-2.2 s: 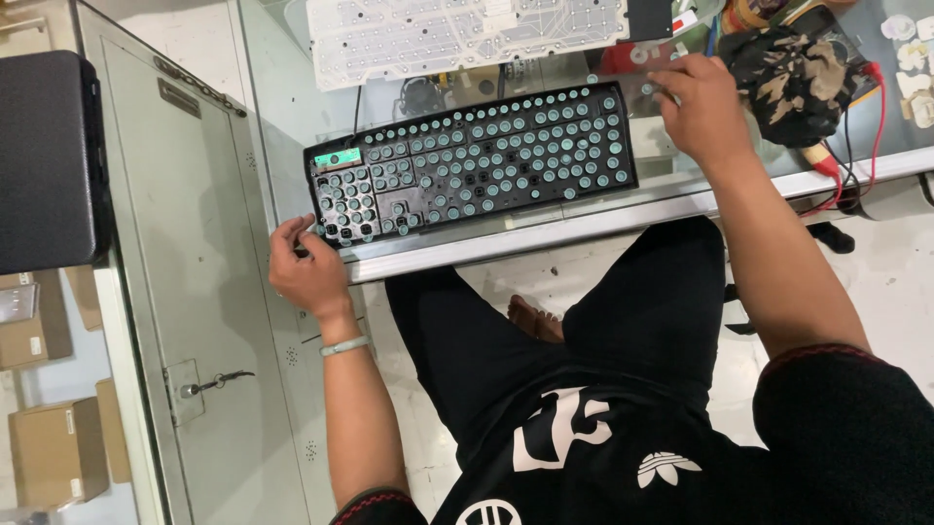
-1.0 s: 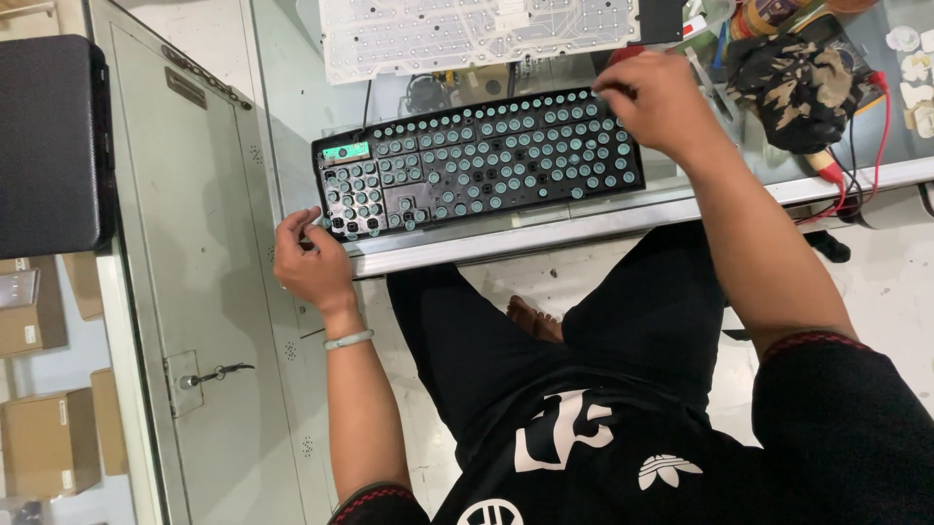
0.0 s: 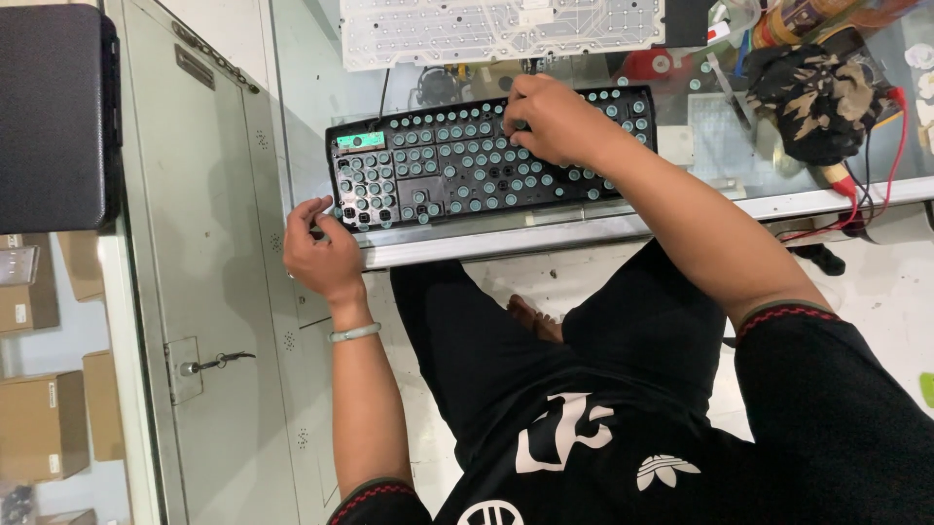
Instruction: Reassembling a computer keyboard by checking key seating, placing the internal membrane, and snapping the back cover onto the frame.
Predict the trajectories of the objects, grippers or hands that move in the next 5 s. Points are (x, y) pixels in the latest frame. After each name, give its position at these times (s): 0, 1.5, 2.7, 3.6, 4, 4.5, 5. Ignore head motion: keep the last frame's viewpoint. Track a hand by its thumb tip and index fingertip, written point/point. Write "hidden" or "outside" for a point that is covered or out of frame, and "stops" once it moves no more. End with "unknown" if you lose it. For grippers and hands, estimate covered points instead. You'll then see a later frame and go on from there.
small teal rubber dome: (693, 83) (604, 130) (539, 153) stops
right hand: (519, 138)/(515, 136) (608, 135)/(608, 128) (540, 155)/(545, 158) (553, 151)/(550, 160) (555, 148)/(547, 154) (708, 79)/(707, 69) (708, 70)/(714, 63)

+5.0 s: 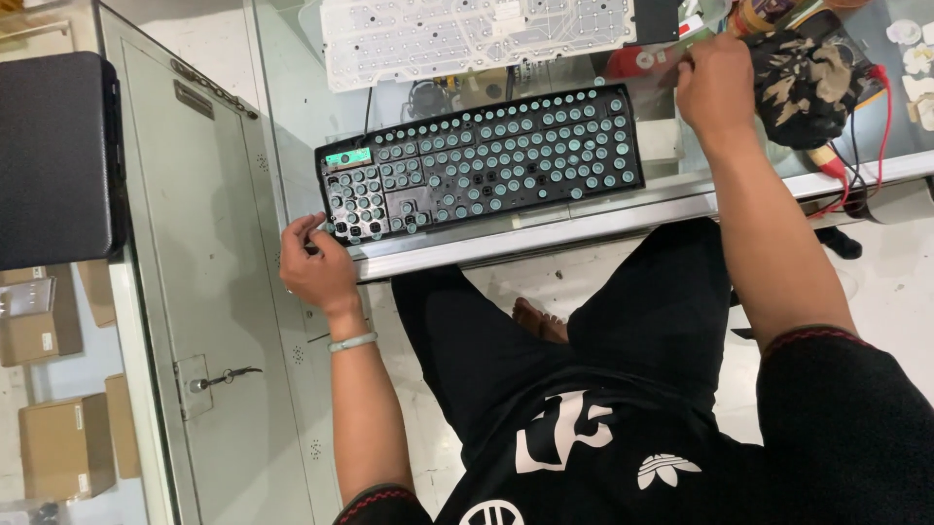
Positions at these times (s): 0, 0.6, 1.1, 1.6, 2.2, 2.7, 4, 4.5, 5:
small teal rubber dome: (683, 63) (696, 58) (627, 111) (536, 173) (536, 173) (536, 173) hidden hidden hidden
small teal rubber dome: (598, 82) (598, 82) (598, 82) (598, 82) (598, 82) (600, 83) (518, 165) (495, 180) (489, 181)
right hand: (686, 67)/(690, 59) (698, 64)/(701, 61) (631, 117)/(630, 110) (536, 172)/(540, 173) (546, 165)/(547, 163) (633, 89)/(602, 77) (521, 164)/(517, 162) (498, 182)/(502, 178) (503, 184)/(500, 182)

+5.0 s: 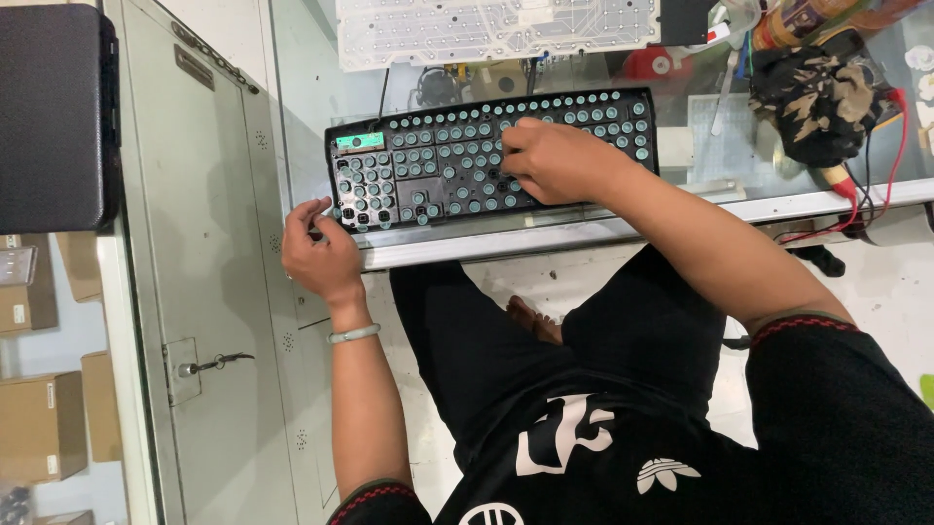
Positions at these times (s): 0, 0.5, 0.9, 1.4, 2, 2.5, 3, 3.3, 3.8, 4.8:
translucent keyboard membrane sheet: (498, 20) (498, 20) (498, 20) (498, 20) (498, 20) (498, 20) (498, 20) outside outside (458, 403)
left hand: (315, 219)/(323, 204) (313, 219)/(321, 203) (313, 219)/(321, 205) (314, 211)/(317, 196) (310, 215)/(290, 186) (309, 214)/(291, 188) (311, 213)/(292, 190) (310, 217)/(291, 192) (339, 233)/(336, 206) outside/(366, 512)
right hand: (517, 174)/(515, 172) (519, 170)/(515, 170) (546, 148)/(539, 146) (754, 136)/(723, 159) (705, 12)/(704, 11) (616, 7)/outside (557, 62)/(564, 9) (545, 45)/(541, 21) (566, 56)/(566, 47) (557, 289)/(502, 263)

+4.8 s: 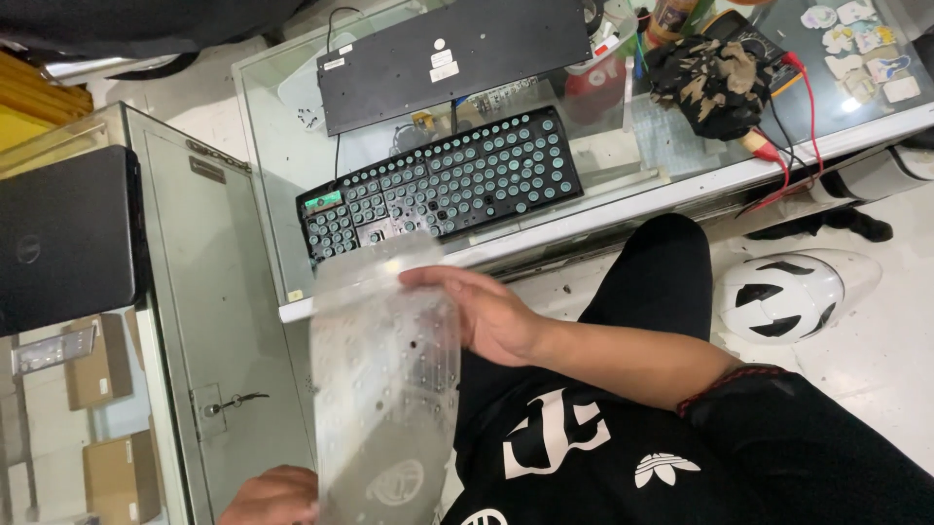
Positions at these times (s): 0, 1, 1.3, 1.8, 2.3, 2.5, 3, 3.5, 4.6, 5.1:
translucent keyboard membrane sheet: (385, 401) (508, 227) (535, 283) (570, 303) (527, 251) (465, 205) (429, 179) (430, 179) (610, 53) (597, 65)
left hand: (310, 524)/(320, 506) (351, 278)/(341, 254) (403, 326)/(399, 307) (478, 348)/(444, 321) (396, 340)/(400, 331) (335, 285)/(337, 282) (298, 237)/(295, 236) (298, 238)/(294, 236) (331, 267)/(332, 259) (333, 261)/(332, 253)
right hand: (447, 290)/(408, 277) (633, 192)/(649, 175) (652, 261)/(634, 245) (690, 267)/(662, 253) (674, 202)/(674, 187) (604, 164)/(612, 151) (554, 149)/(559, 138) (558, 149)/(562, 139) (721, 110)/(722, 106) (719, 111)/(722, 108)

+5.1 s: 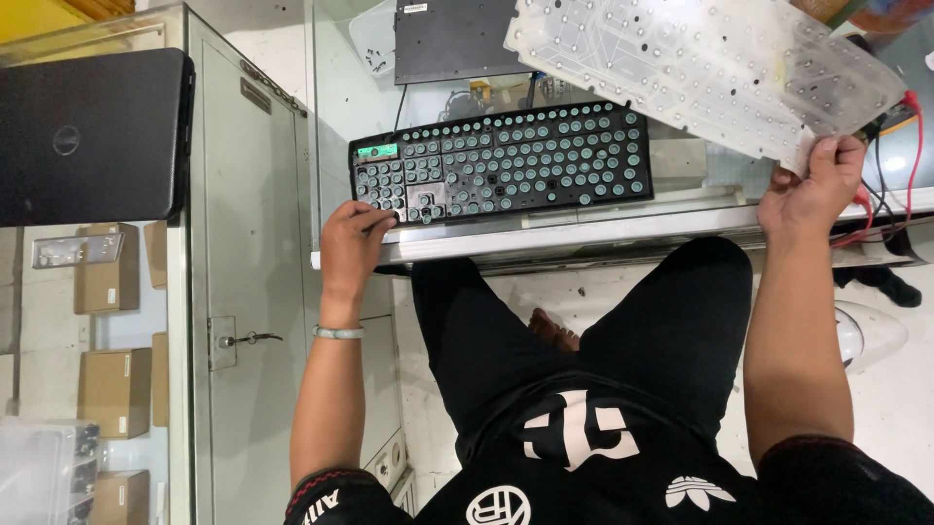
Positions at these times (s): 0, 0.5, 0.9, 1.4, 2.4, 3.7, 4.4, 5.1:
translucent keyboard membrane sheet: (708, 64) (703, 67) (700, 68) (695, 69) (690, 73) (688, 72) (681, 85) (678, 94)
left hand: (389, 223)/(389, 215) (400, 220)/(397, 212) (428, 227)/(427, 220) (426, 224)/(425, 221) (419, 215)/(422, 213) (393, 209)/(399, 187) (365, 230)/(372, 221) (364, 218)/(369, 214)

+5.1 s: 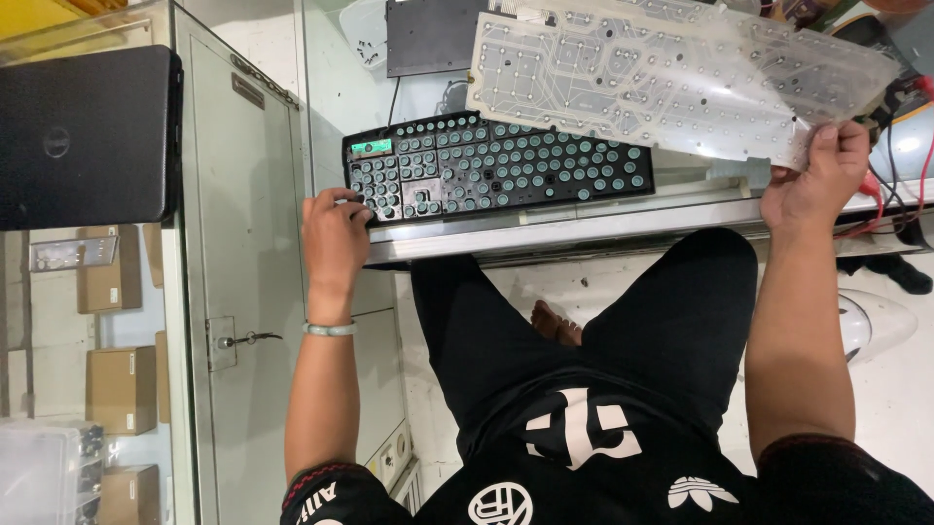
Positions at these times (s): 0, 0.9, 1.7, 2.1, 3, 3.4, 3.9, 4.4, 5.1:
translucent keyboard membrane sheet: (679, 83) (589, 128) (591, 91) (556, 98) (505, 152) (498, 159) (498, 162) (496, 158) (496, 167)
left hand: (359, 215)/(365, 211) (346, 216)/(349, 207) (350, 216)/(358, 206) (336, 168)/(348, 157) (347, 196)/(348, 188) (349, 207)/(350, 199) (349, 211)/(348, 203) (340, 205)/(339, 197) (348, 215)/(345, 206)
right hand: (831, 125)/(833, 128) (755, 130)/(762, 129) (755, 122)/(759, 121) (735, 112)/(738, 111) (657, 139)/(661, 135) (647, 148)/(651, 141) (645, 151)/(649, 142) (650, 145)/(653, 136) (638, 158)/(650, 136)

